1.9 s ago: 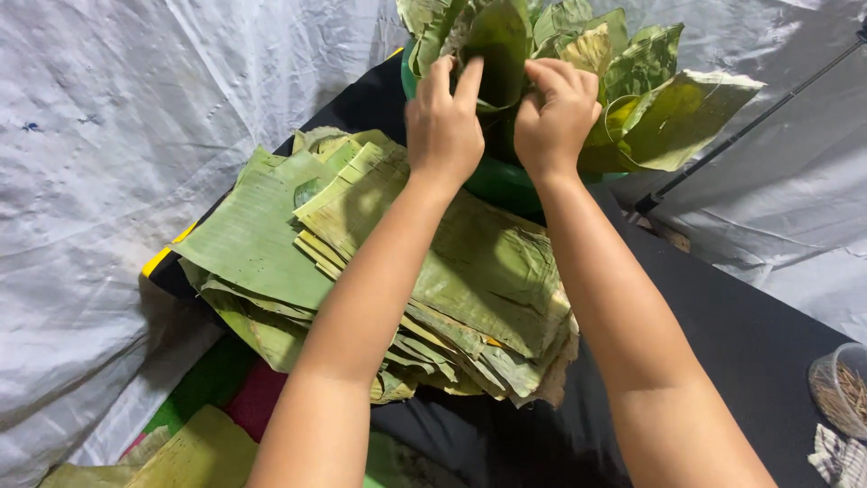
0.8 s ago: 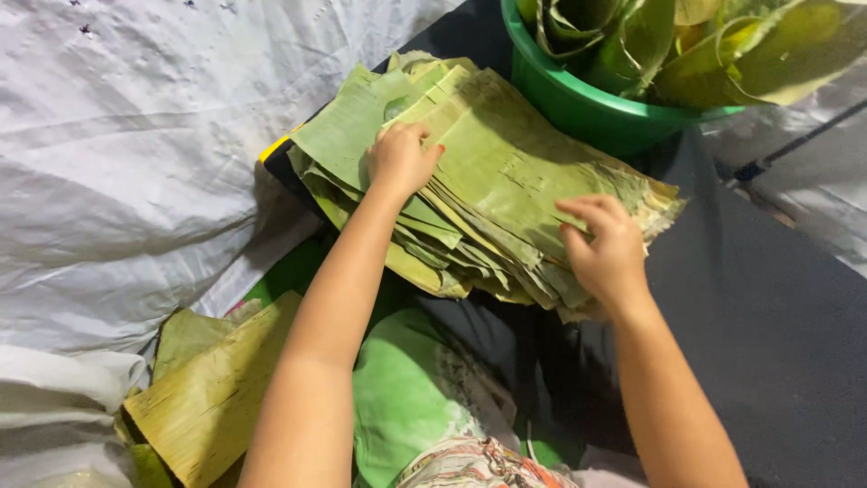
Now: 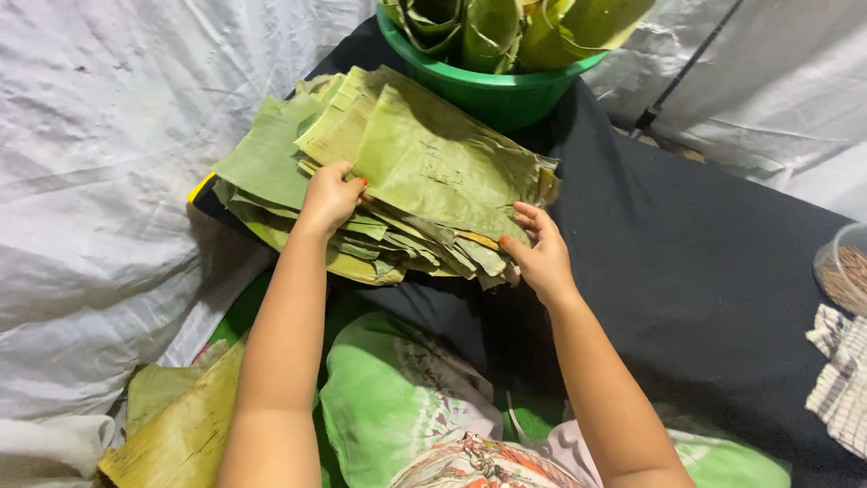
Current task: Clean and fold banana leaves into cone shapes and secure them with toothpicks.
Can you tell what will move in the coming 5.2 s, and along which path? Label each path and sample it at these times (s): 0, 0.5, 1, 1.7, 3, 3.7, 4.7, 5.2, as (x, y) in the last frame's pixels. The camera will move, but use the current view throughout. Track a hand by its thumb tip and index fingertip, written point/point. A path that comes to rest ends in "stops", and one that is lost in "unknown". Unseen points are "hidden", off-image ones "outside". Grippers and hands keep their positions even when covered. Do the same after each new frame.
split green banana leaf: (447, 165) (513, 195) (635, 254) (662, 294) (667, 294) (684, 300) (659, 282) (619, 277)
white checked cloth: (843, 377) (843, 377) (843, 377) (843, 377) (849, 384) (594, 274) (763, 277) (675, 264)
left hand: (364, 181)/(368, 176) (421, 221)/(427, 215) (555, 264)/(552, 251) (572, 286)/(572, 261) (575, 282)/(567, 272) (568, 277)/(563, 279) (573, 276)/(567, 283) (575, 274)/(567, 277)
right hand: (501, 237)/(514, 206) (585, 256)/(589, 244) (712, 328)/(723, 315) (742, 376)/(754, 356) (830, 410)/outside (593, 294)/(610, 266) (766, 277)/(780, 257) (641, 264)/(657, 240)

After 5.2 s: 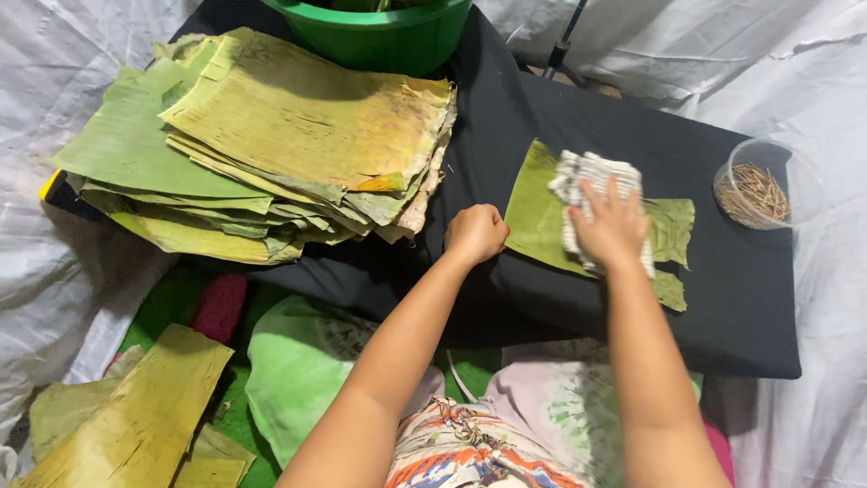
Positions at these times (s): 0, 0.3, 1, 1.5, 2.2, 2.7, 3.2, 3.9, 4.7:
split green banana leaf: (549, 224) (572, 223) (635, 243) (585, 236) (560, 223) (591, 238) (593, 236) (583, 237) (592, 223)
white checked cloth: (600, 203) (647, 215) (578, 214) (686, 237) (621, 224) (722, 261) (746, 307) stops
left hand: (506, 227)/(499, 231) (507, 228)/(499, 231) (507, 231)/(499, 240) (502, 234)/(495, 241) (500, 236)/(494, 242) (500, 232)/(493, 240) (493, 237)/(509, 227) (495, 210)/(504, 208) (528, 172)/(518, 159)
right hand: (568, 207)/(581, 182) (633, 220)/(636, 197) (556, 227)/(569, 197) (689, 234)/(701, 223) (596, 234)/(614, 207) (715, 270)/(721, 250) (676, 318)/(699, 278) (642, 285)/(657, 266) (660, 254)/(659, 251)

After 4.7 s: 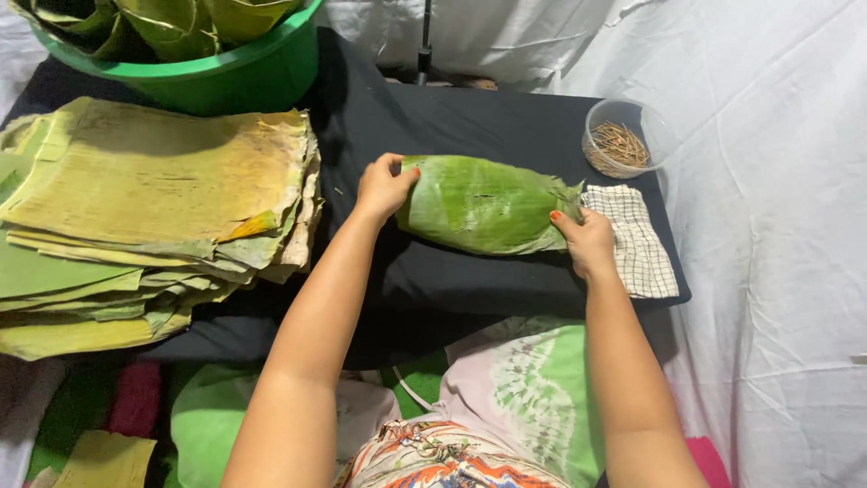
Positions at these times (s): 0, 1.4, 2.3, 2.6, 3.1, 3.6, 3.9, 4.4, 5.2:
split green banana leaf: (488, 203) (525, 207) (490, 211) (530, 207) (490, 210) (536, 210) (474, 211) (492, 208) (543, 211)
white checked cloth: (631, 240) (465, 215) (554, 183) (466, 198) (545, 186) (471, 207) (523, 202) (568, 197) (496, 217)
left hand: (416, 172)/(405, 161) (429, 220)/(429, 214) (428, 224)/(430, 222) (426, 225)/(428, 222) (425, 225)/(428, 223) (425, 223)/(428, 221) (426, 221)/(429, 220) (421, 220)/(423, 218) (442, 228)/(442, 204)
right hand: (552, 214)/(552, 212) (437, 221)/(443, 187) (544, 178)/(550, 161) (447, 205)/(452, 172) (534, 189)/(535, 170) (460, 213)/(468, 181) (504, 206)/(520, 176) (583, 180)/(591, 178) (581, 227)/(589, 208)

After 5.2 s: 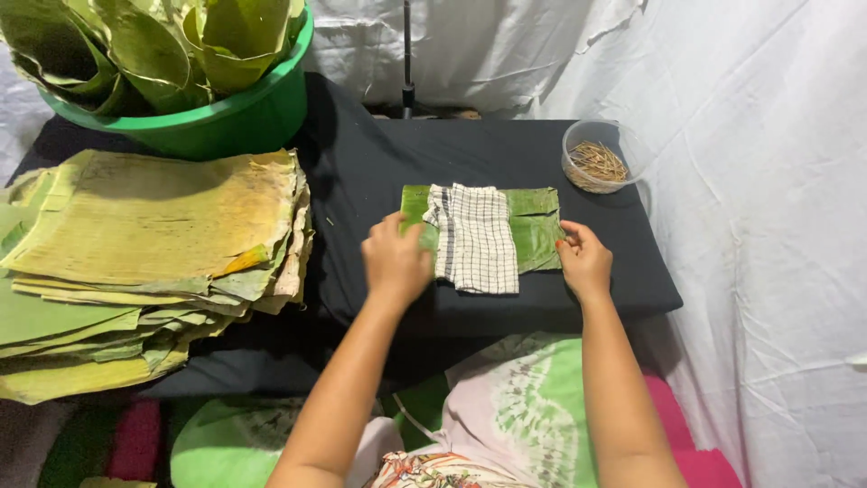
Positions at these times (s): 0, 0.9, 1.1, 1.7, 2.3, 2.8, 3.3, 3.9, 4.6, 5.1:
split green banana leaf: (522, 228) (490, 226) (484, 228) (504, 232) (494, 229) (505, 229) (487, 226) (476, 227) (476, 227) (476, 219)
white checked cloth: (474, 237) (416, 219) (392, 217) (452, 209) (434, 190) (456, 227) (407, 218) (351, 206) (344, 211) (344, 211)
left hand: (423, 251)/(422, 229) (463, 243)/(452, 209) (430, 217)/(426, 196) (492, 233)/(480, 197) (454, 204)/(444, 189) (493, 256)/(483, 219) (438, 240)/(432, 214) (390, 223)/(377, 193) (391, 282)/(401, 261) (394, 251)/(400, 243)
right hand: (558, 240)/(565, 222) (557, 241)/(558, 223) (557, 241)/(559, 222) (559, 241)/(557, 224) (562, 241)/(557, 226) (563, 241)/(556, 225) (562, 242)/(555, 226) (562, 240)/(558, 224) (562, 249)/(563, 227) (564, 255)/(560, 241)

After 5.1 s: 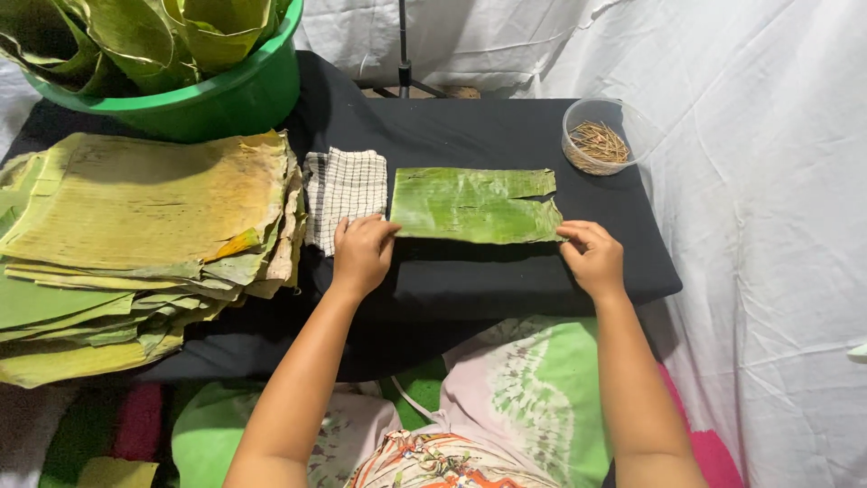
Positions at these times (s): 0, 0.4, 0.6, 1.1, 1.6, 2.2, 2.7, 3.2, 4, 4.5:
split green banana leaf: (474, 205) (485, 189) (489, 184) (476, 211) (476, 215) (474, 214) (465, 217) (458, 215) (464, 210) (486, 200)
left hand: (391, 238)/(398, 230) (389, 169)/(393, 156) (389, 128)/(391, 123) (401, 172)/(390, 170) (397, 179)/(394, 177) (392, 182)/(394, 179) (398, 180)/(388, 161) (404, 188)/(372, 152) (420, 207)/(407, 173) (464, 238)/(475, 171)
right hand: (565, 241)/(560, 227) (597, 182)/(592, 173) (583, 142)/(582, 136) (540, 196)/(547, 175) (544, 195)/(547, 179) (584, 165)/(558, 171) (548, 175)/(530, 190) (523, 195)/(529, 180) (506, 231)/(495, 222) (513, 238)/(504, 234)

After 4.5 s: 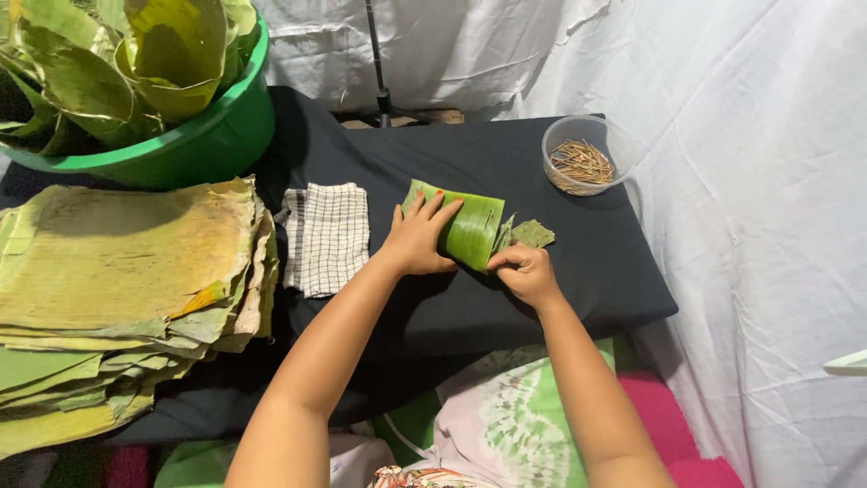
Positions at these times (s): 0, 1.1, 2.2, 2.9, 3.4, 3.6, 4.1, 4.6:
split green banana leaf: (471, 228) (473, 253) (467, 193) (459, 186) (440, 217) (449, 234) (456, 237) (459, 251)
left hand: (451, 269)/(458, 200) (459, 255)/(474, 258) (437, 214)/(478, 221) (434, 210)/(437, 193) (447, 243)/(440, 227) (449, 252)/(457, 245) (454, 245)/(467, 235) (463, 234)/(478, 235)
right hand: (502, 266)/(492, 262) (516, 264)/(509, 267) (458, 262)/(497, 207) (473, 247)/(483, 211) (481, 249)/(478, 220) (484, 249)/(482, 220) (490, 236)/(486, 217) (492, 238)/(486, 230)

